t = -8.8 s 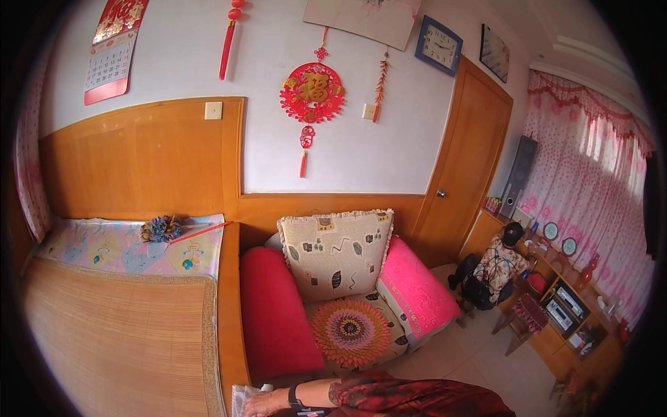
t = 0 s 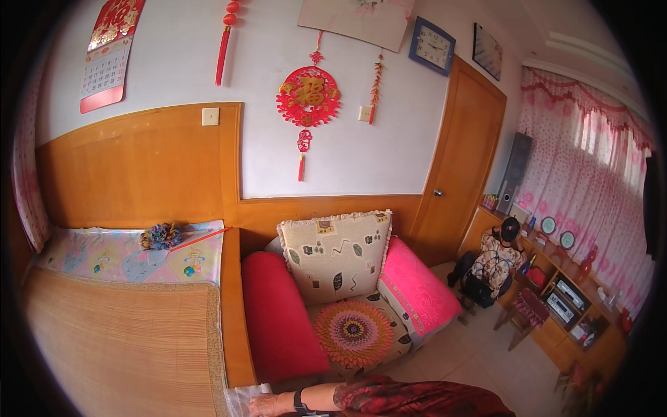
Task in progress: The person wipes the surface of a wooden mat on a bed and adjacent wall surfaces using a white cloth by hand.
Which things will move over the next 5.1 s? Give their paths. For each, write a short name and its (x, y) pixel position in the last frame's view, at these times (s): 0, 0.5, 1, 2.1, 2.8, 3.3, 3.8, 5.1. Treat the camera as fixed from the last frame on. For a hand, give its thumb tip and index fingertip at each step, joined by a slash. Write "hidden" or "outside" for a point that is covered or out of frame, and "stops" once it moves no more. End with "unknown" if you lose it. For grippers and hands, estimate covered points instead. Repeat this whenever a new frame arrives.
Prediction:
white cloth: (245, 400) (247, 401) (246, 401) (248, 402) (247, 402) (207, 366) (229, 382) (233, 378)
right hand: (256, 416)/(250, 416) outside outside outside (250, 414)/(245, 414) (221, 366)/(216, 362) (244, 392)/(243, 392) (251, 406)/(241, 402)

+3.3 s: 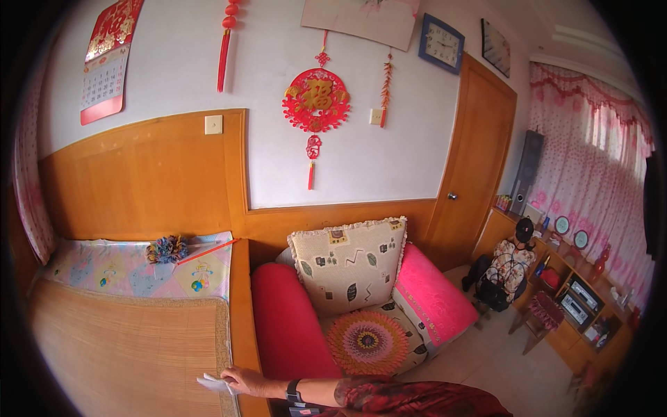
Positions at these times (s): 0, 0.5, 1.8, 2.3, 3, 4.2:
white cloth: (217, 385) (241, 398) (244, 394) (251, 398) (250, 304) (262, 358)
right hand: (231, 385)/(227, 380) (256, 408)/(255, 408) outside outside (241, 317)/(233, 306) (263, 360)/(253, 354)

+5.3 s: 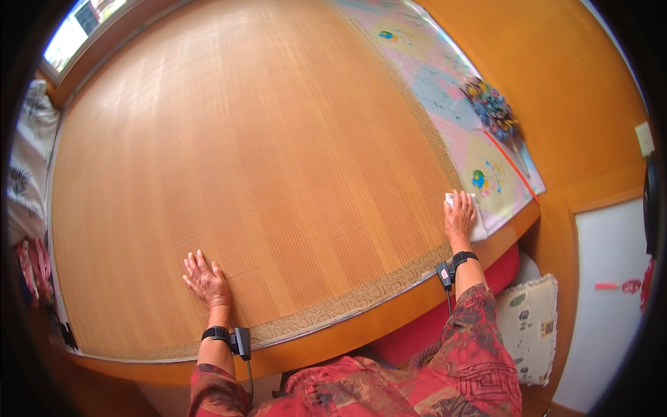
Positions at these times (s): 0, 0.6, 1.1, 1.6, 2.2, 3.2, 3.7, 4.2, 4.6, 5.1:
white cloth: (466, 217) (311, 145) (236, 181) (381, 110) (433, 169) (478, 218) (352, 243) (264, 289) (240, 298) (148, 328)
left hand: (210, 266)/(194, 253) (217, 269)/(199, 256) (219, 272)/(201, 258) (214, 274)/(197, 260) (213, 265)/(196, 252) (208, 261)/(194, 249) (215, 255)/(197, 245) (242, 269)/(231, 253) (264, 306)/(252, 285) (154, 310)/(139, 308)
right hand: (442, 201)/(452, 188) (297, 149)/(298, 135) (230, 213)/(222, 191) (353, 121)/(360, 103) (421, 176)/(428, 161) (461, 222)/(465, 215) (347, 263)/(348, 253) (340, 231)/(342, 214) (343, 234)/(345, 216) (347, 236)/(349, 218)

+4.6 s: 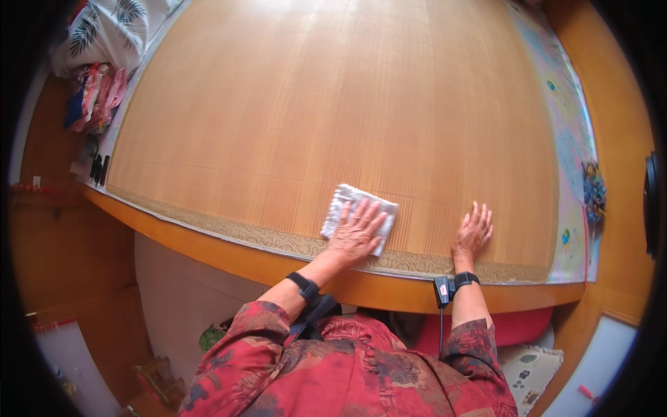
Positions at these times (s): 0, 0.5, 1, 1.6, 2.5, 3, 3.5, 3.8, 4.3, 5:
white cloth: (359, 218) (213, 195) (368, 131) (262, 224) (407, 273) (291, 274) (192, 249) (241, 263) (278, 262) (431, 264)
left hand: (373, 238)/(377, 213) (233, 182)/(216, 172) (391, 146)/(386, 121) (280, 239)/(275, 212) (420, 310)/(434, 287) (313, 295)/(318, 279) (207, 245)/(194, 235) (263, 269)/(254, 253) (295, 281)/(302, 268) (425, 289)/(447, 282)

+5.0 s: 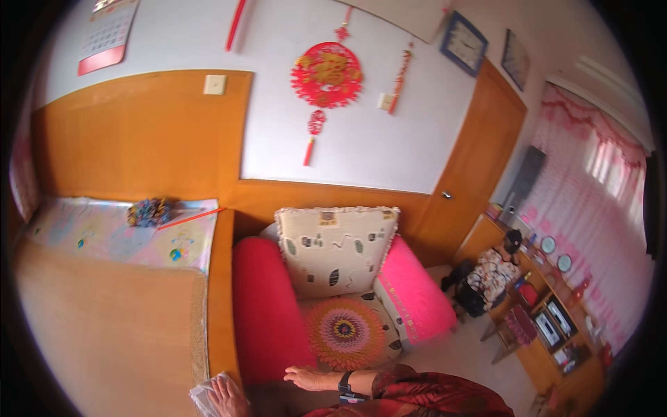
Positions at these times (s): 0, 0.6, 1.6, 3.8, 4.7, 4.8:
white cloth: (212, 396) (220, 393) (228, 387) (210, 369) hidden hidden
left hand: (238, 394)/(225, 377) (245, 394)/(237, 379) (244, 395)/(239, 381) (233, 368)/(227, 354) (241, 402)/(232, 386) (238, 406)/(227, 389)
right hand: (294, 381)/(285, 376) (310, 390)/(302, 388) (319, 390)/(313, 389) (331, 391)/(327, 389) (321, 389)/(314, 389) (319, 391)/(312, 391)

